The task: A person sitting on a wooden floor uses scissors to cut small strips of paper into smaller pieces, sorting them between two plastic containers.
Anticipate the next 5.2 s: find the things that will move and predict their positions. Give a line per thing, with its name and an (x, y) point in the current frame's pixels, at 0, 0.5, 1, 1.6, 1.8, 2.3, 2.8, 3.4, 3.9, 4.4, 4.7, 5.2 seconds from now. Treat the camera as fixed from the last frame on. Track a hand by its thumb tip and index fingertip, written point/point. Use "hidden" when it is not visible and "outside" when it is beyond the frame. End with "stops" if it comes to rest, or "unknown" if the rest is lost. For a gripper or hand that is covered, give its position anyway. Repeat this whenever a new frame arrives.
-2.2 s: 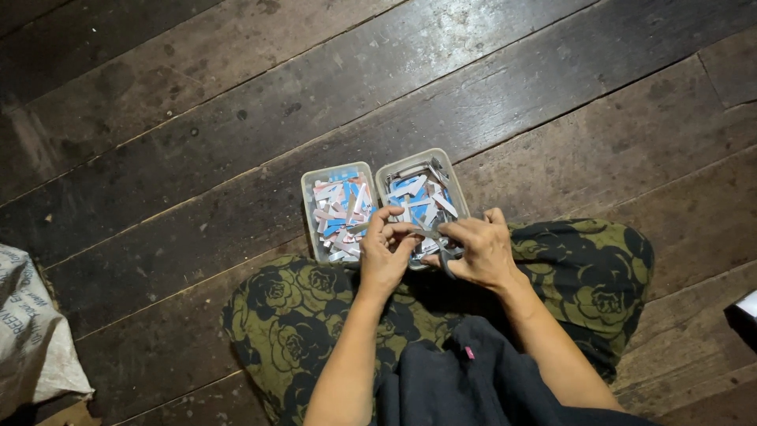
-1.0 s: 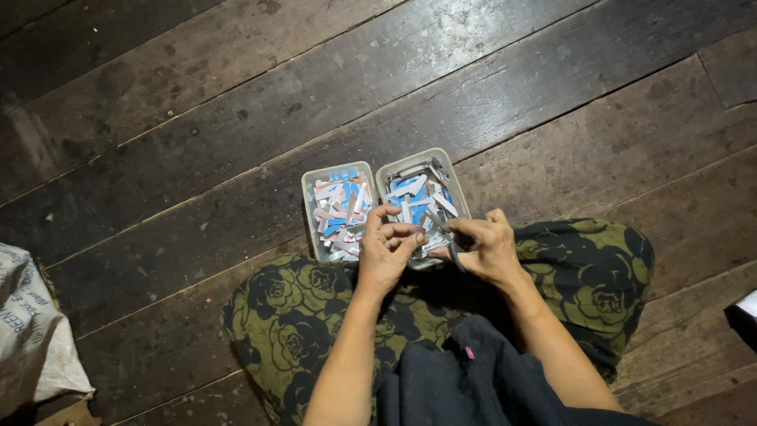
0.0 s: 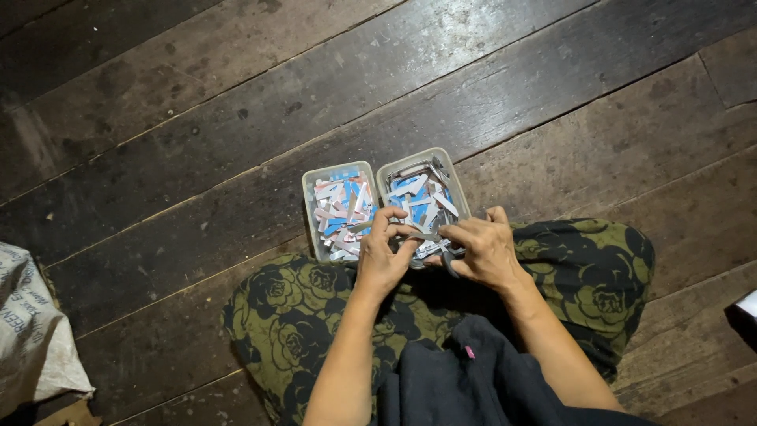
dark-handled scissors: (441, 243) (439, 244) (457, 235) (468, 232) (475, 230) (479, 223) (453, 231) (452, 241) (449, 242) stops
small paper strip: (405, 233) (403, 238) (386, 231) (365, 223) stops
left hand: (415, 243)/(404, 220) (414, 247)/(404, 224) (390, 237)/(390, 233) (460, 240)/(443, 237) (453, 234)/(440, 233) (430, 230)/(438, 222) (421, 245)/(417, 223) (426, 239)/(421, 225) (423, 237)/(417, 226) (426, 243)/(426, 235) stops
right hand: (440, 254)/(440, 236) (431, 265)/(439, 241) (438, 251)/(453, 233) (456, 238)/(468, 222) (459, 239)/(473, 221) (455, 229)/(470, 213) (438, 249)/(455, 225) (436, 259)/(445, 231) (435, 256)/(446, 230) (432, 256)/(441, 234) stops

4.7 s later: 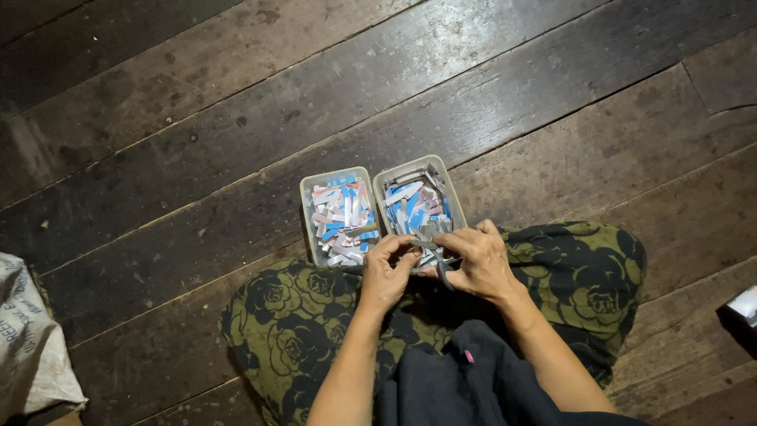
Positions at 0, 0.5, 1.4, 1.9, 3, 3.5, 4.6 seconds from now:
small paper strip: (418, 244) (417, 242) (415, 239) (410, 241) (408, 241) (406, 235) (405, 232)
left hand: (418, 253)/(420, 246) (418, 252)/(420, 246) (414, 248)/(410, 226) (414, 246)/(401, 224) (417, 247)/(401, 235) (407, 239)/(396, 232) (416, 243)/(403, 218)

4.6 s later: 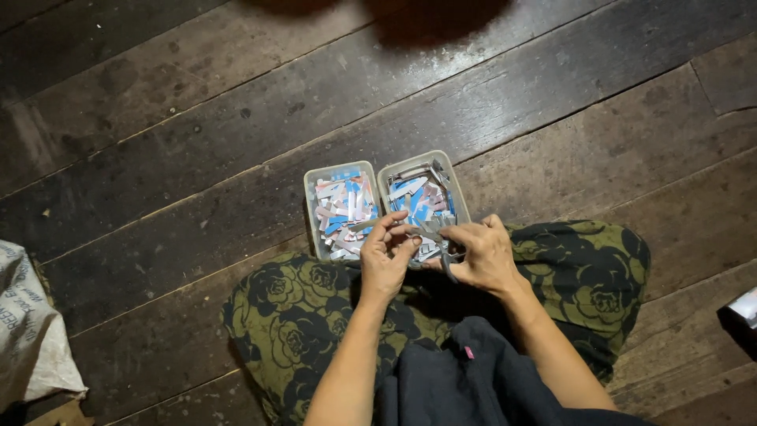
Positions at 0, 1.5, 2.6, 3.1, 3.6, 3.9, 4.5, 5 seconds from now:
dark-handled scissors: (440, 243) (442, 245) (476, 235) (467, 228) (467, 230) (466, 237) (461, 233) (479, 237)
plastic container of paper pieces: (343, 211) (343, 211) (343, 211) (344, 232) (349, 237) (345, 235) (358, 261) (349, 245)
plastic container of paper strips and metal tools: (422, 206) (422, 206) (422, 206) (422, 225) (424, 228) (421, 226) (424, 226) (431, 231)
left hand: (419, 240)/(406, 215) (420, 242)/(412, 222) (385, 237)/(384, 227) (366, 251)/(375, 242) (363, 264)/(368, 253) (370, 291)/(378, 278) (378, 294)/(390, 292) (405, 306)/(396, 301)
right hand: (432, 263)/(442, 238) (431, 262)/(443, 239) (458, 244)/(477, 224) (457, 247)/(468, 225) (458, 240)/(465, 225) (452, 247)/(463, 227) (461, 249)/(461, 234) (460, 253)/(474, 236)

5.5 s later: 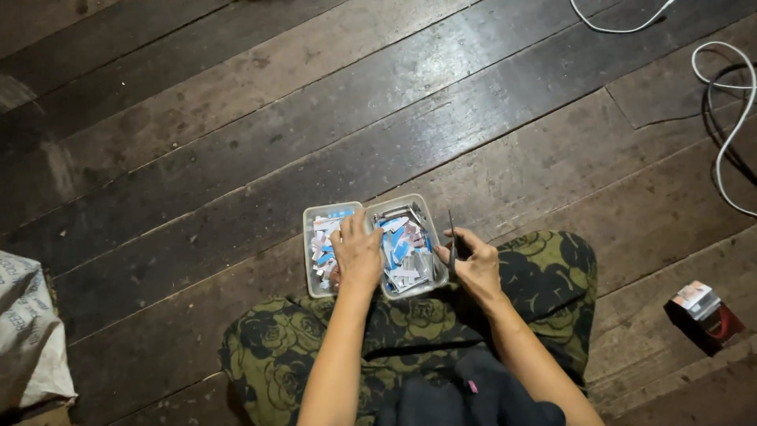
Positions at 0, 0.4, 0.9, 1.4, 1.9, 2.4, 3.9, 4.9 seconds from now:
dark-handled scissors: (453, 240) (453, 246) (438, 253) (421, 263) (420, 261) (421, 260) (430, 264) (431, 262)
left hand: (374, 240)/(381, 236) (375, 252)/(383, 251) (398, 257)/(394, 242) (398, 257)/(385, 241) (400, 260)/(387, 247) (402, 258)/(386, 247) (410, 262)/(395, 245) (397, 251)/(390, 245)
right hand: (438, 252)/(446, 237) (439, 255)/(445, 239) (421, 266)/(424, 244) (412, 284)/(420, 259) (415, 278)/(417, 254) (420, 280)/(420, 256) (421, 280)/(428, 259) (418, 278)/(424, 265)

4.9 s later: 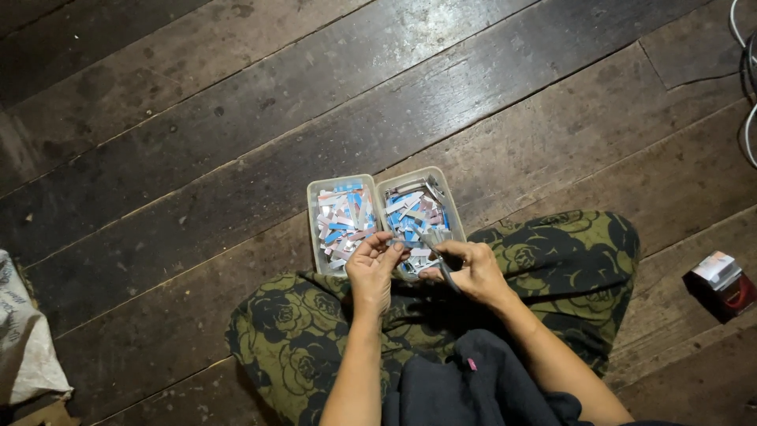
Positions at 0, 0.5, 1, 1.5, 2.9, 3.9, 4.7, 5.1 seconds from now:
dark-handled scissors: (439, 257) (437, 258) (436, 258) (437, 258) (439, 262) (459, 245) (456, 245) (442, 255)
left hand: (400, 244)/(390, 235) (412, 256)/(396, 228) (413, 260)/(399, 237) (414, 260)/(398, 239) (416, 261)/(404, 241) (388, 253)/(402, 248) (413, 249)/(410, 226) (414, 250)/(413, 238)
right hand: (425, 276)/(431, 259) (425, 278)/(437, 255) (440, 273)/(435, 252) (437, 273)/(436, 253) (429, 282)/(438, 256) (446, 261)/(457, 237) (445, 261)/(457, 239) (434, 274)/(441, 249)

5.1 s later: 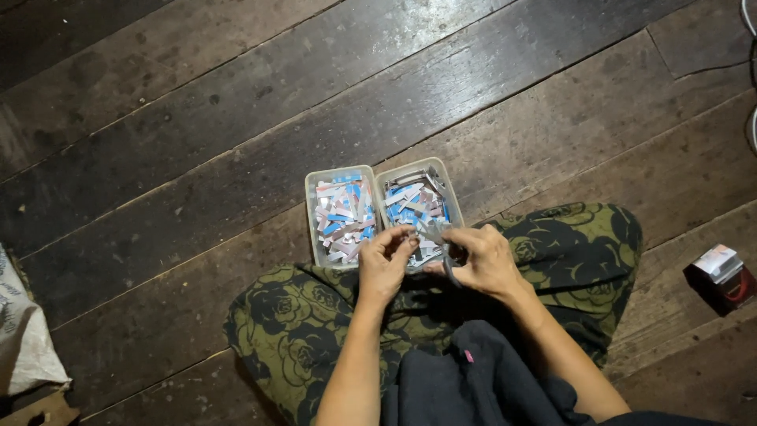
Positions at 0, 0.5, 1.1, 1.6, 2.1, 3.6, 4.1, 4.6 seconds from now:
left hand: (415, 243)/(414, 231) (423, 252)/(424, 243) (423, 253)/(423, 246) (425, 247)/(423, 241) (413, 246)/(407, 220) (413, 249)/(405, 231) (406, 235)/(394, 230) (416, 241)/(406, 224)

